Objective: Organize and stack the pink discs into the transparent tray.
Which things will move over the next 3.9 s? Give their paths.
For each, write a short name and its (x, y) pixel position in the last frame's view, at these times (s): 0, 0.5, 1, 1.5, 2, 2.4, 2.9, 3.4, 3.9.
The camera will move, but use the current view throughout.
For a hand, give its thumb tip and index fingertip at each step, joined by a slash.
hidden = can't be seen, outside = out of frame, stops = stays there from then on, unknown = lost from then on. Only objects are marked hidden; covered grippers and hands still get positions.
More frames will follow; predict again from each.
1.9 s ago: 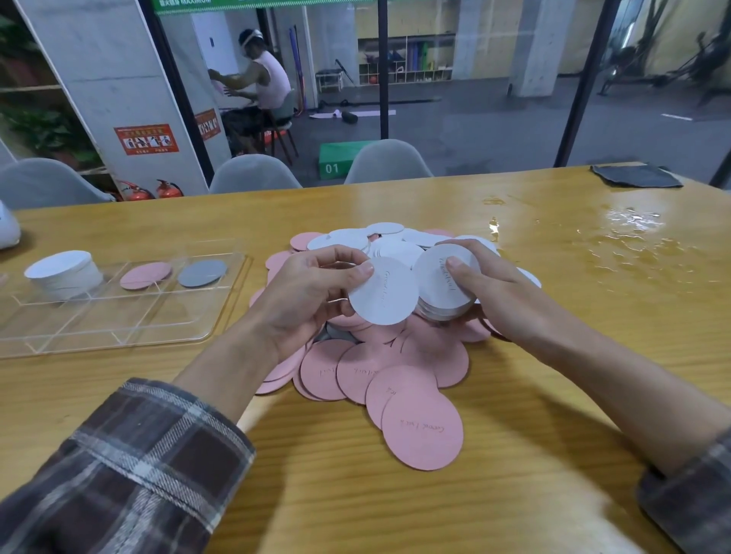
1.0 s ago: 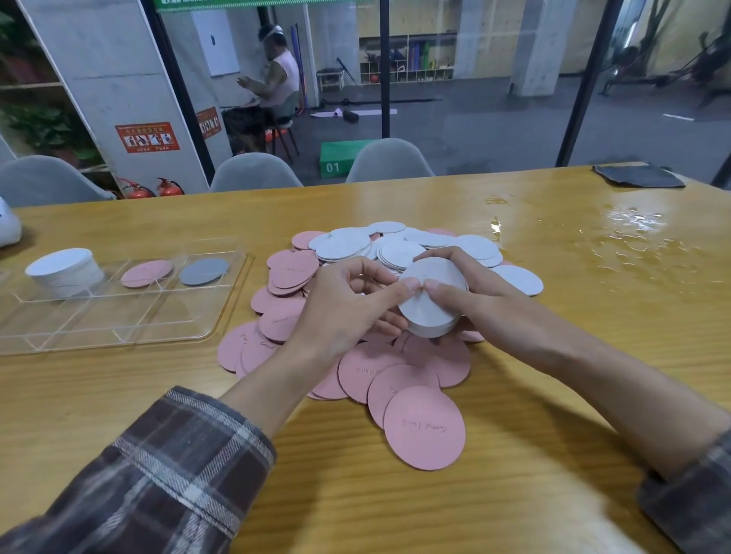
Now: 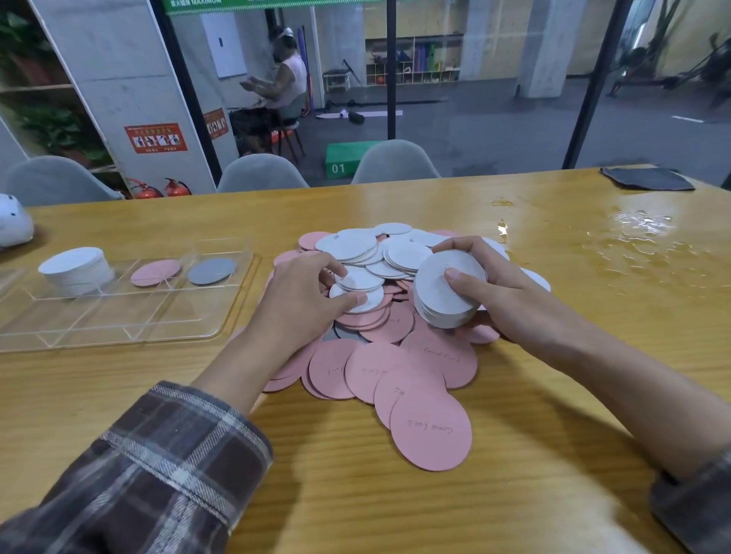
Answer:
white paper disc: (358, 296) (372, 311) (393, 296) (427, 296) (443, 294) (442, 289) (449, 281) (453, 279) hidden
white paper disc: hidden hidden (380, 323) (380, 323) (380, 323) (380, 323) (384, 324) (390, 298) (416, 296)
left hand: (363, 294)/(344, 277) (367, 308)/(361, 279) (381, 281)/(384, 276) (405, 291)/(400, 285) (423, 291)/(413, 285) (395, 276)/(390, 281) (395, 329)/(382, 291) (384, 274)/(384, 271) (404, 279)/(393, 275)
right hand: (448, 269)/(433, 255) (447, 267)/(433, 252) (450, 265)/(434, 255) (454, 264)/(434, 258) (426, 283)/(418, 261) (437, 276)/(421, 261) (451, 269)/(436, 254) (452, 264)/(434, 248) (445, 261)/(421, 257)

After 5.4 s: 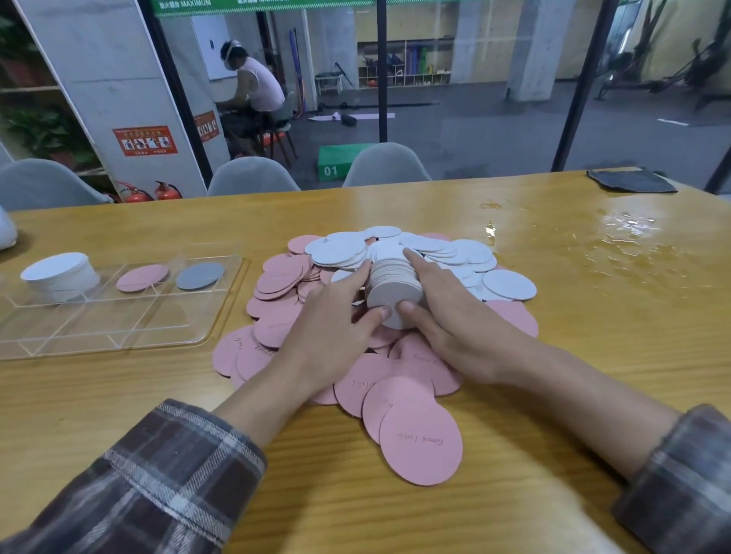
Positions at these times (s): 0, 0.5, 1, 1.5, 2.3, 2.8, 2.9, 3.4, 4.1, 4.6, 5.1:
thick stack of white discs: (394, 292) (397, 295) (331, 294) (171, 268) outside (12, 318) stops
left hand: (396, 305)/(386, 256) (381, 307)/(382, 276) (317, 303)/(317, 272) (146, 269)/(153, 253) outside outside outside (184, 245)/(188, 251) (381, 300)/(361, 284) (365, 311)/(357, 306) (347, 287)/(346, 275)
right hand: (404, 304)/(406, 251) (407, 305)/(410, 252) (343, 300)/(348, 282) (174, 267)/(193, 247) (13, 296)/(36, 307) (14, 285)/(40, 292) (22, 278)/(46, 281) (241, 244)/(243, 244) (399, 289)/(396, 268) (384, 303)/(383, 288) (371, 300)/(371, 273)

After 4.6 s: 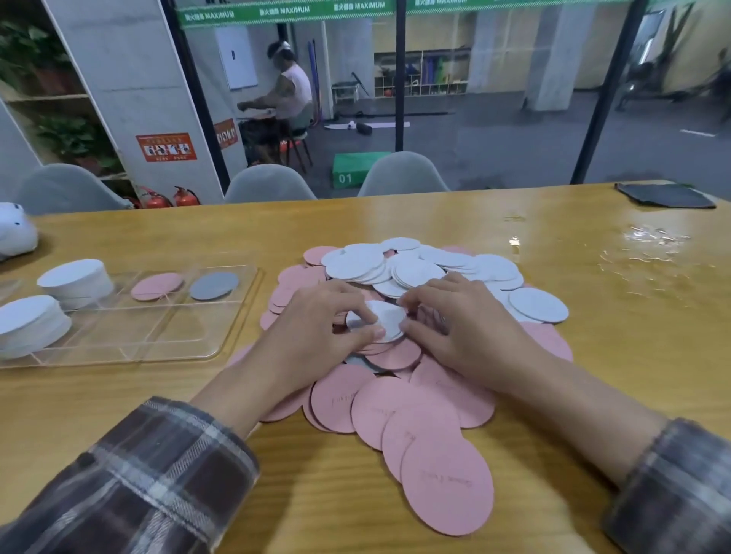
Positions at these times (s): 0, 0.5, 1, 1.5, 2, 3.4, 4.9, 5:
thin stack of white discs: (378, 319) (379, 316) (422, 299) (419, 300) (403, 307) (508, 283) (459, 313) (460, 314)
white paper disc: hidden hidden (378, 328) (381, 314) (403, 307) hidden hidden hidden
left hand: (384, 330)/(375, 324) (366, 304)/(364, 291) (382, 332)/(368, 308) (371, 308)/(371, 288) (387, 299)/(372, 295) (475, 355)/(462, 320) (433, 306)/(434, 280) (437, 305)/(436, 281)
right hand: (404, 322)/(402, 306) (391, 319)/(391, 290) (421, 288)/(422, 283) (433, 281)/(421, 289) (415, 299)/(404, 294) (520, 270)/(508, 267) (474, 287)/(450, 289) (466, 301)/(450, 292)

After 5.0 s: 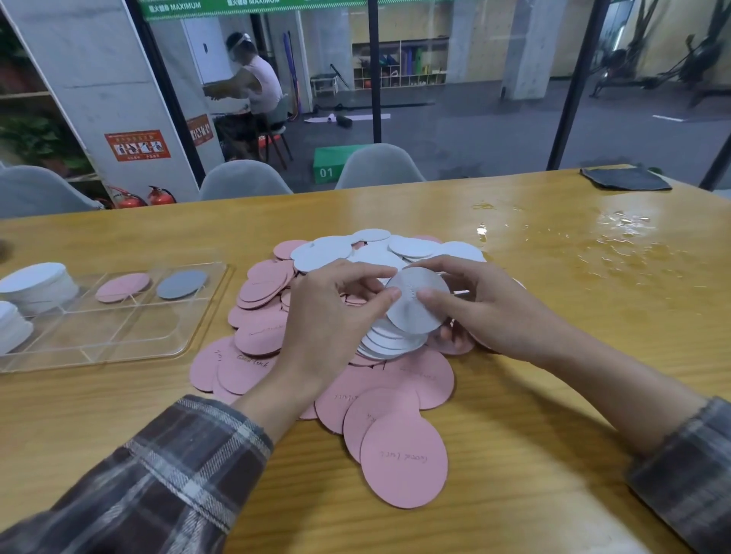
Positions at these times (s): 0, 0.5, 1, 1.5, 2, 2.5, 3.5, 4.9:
thin stack of white discs: (417, 300) (446, 279) (448, 277) (447, 278) (446, 279) (434, 291) (448, 280) (433, 289)
white paper disc: hidden (407, 300) (401, 307) (394, 289) (401, 311) (415, 300) hidden hidden
white paper disc: hidden hidden hidden (404, 322) (404, 322) (404, 322) (398, 307) (417, 291)
left hand: (395, 293)/(394, 269) (396, 318)/(392, 293) (395, 319)/(388, 291) (382, 288)/(385, 285) (378, 299)/(389, 288) (386, 293)/(384, 279) (381, 290)/(379, 287) (386, 291)/(382, 286)
right hand: (423, 287)/(408, 280) (456, 267)/(442, 255) (457, 266)/(443, 256) (456, 266)/(440, 256) (454, 267)/(441, 258) (445, 269)/(420, 269) (457, 266)/(444, 260) (448, 260)/(420, 267)

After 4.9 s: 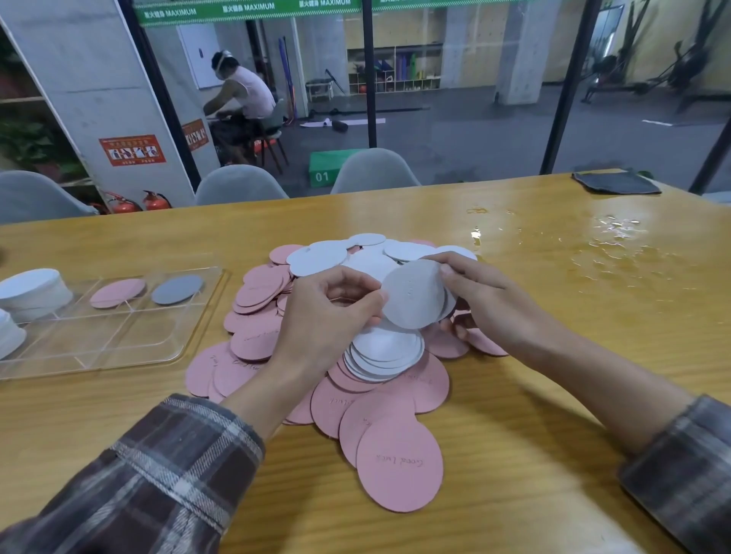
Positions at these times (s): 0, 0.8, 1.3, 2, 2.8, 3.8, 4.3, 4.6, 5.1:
thin stack of white discs: (428, 292) (431, 292) (436, 288) (427, 297) (431, 296) (441, 289) (443, 287) (430, 294) (425, 295)
white paper disc: (386, 340) (382, 336) (402, 308) (407, 304) hidden hidden hidden hidden hidden
white paper disc: hidden hidden (388, 344) (388, 344) (387, 344) (406, 305) (404, 318) (414, 302) (427, 294)
left hand: (382, 295)/(377, 290) (387, 328)/(375, 320) (379, 297)/(376, 297) (381, 302)/(379, 282) (394, 351)/(396, 322) (381, 301)/(378, 299) (374, 312)/(379, 302) (381, 308)/(382, 299) (390, 304)/(387, 301)
right hand: (442, 264)/(415, 271) (434, 278)/(423, 270) (441, 274)/(429, 268) (435, 271)/(410, 275) (431, 285)/(419, 268) (443, 274)/(431, 270) (445, 270)/(431, 266) (439, 265)/(412, 270) (426, 286)/(416, 272)

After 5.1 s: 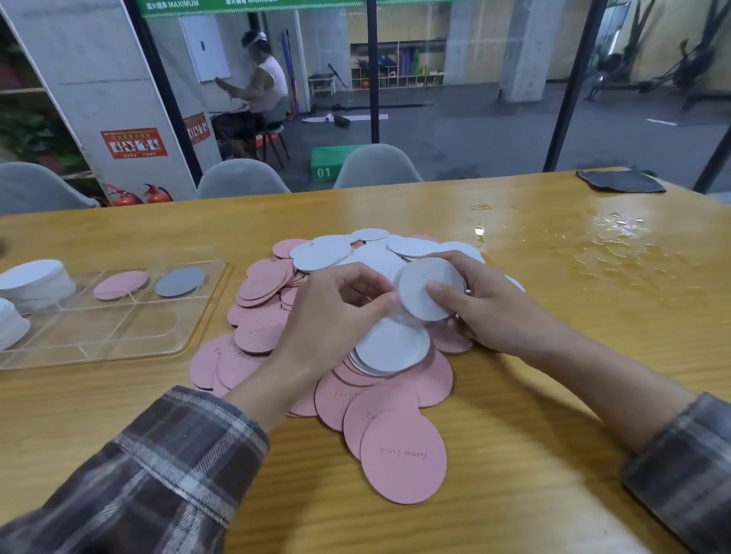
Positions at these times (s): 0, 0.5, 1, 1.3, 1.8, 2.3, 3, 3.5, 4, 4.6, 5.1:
white paper disc: (389, 345) (390, 338) (372, 289) (376, 281) (411, 290) (418, 293) hidden hidden hidden hidden hidden
white paper disc: hidden hidden (398, 341) (398, 341) (398, 341) (398, 341) (397, 339) (407, 306) (430, 289) hidden hidden
white paper disc: hidden hidden hidden hidden hidden hidden hidden (380, 342) (381, 337) (394, 313) (397, 320)
left hand: (395, 298)/(392, 296) (401, 354)/(390, 328) (353, 276)/(356, 281) (347, 272)/(357, 271) (385, 292)/(378, 285) (396, 296)/(386, 284) (416, 365)/(396, 322) (382, 301)/(384, 278) (387, 317)/(372, 312) (374, 294)/(373, 296) (376, 308)/(376, 308)
right hand: (431, 281)/(421, 267) (437, 281)/(426, 268) (441, 271)/(421, 262) (445, 264)/(425, 258) (428, 261)/(405, 262) (415, 279)/(401, 271) (441, 271)/(432, 272) (427, 269)/(404, 281) (428, 277)/(418, 267) (435, 276)/(422, 265) (438, 272)/(427, 263)

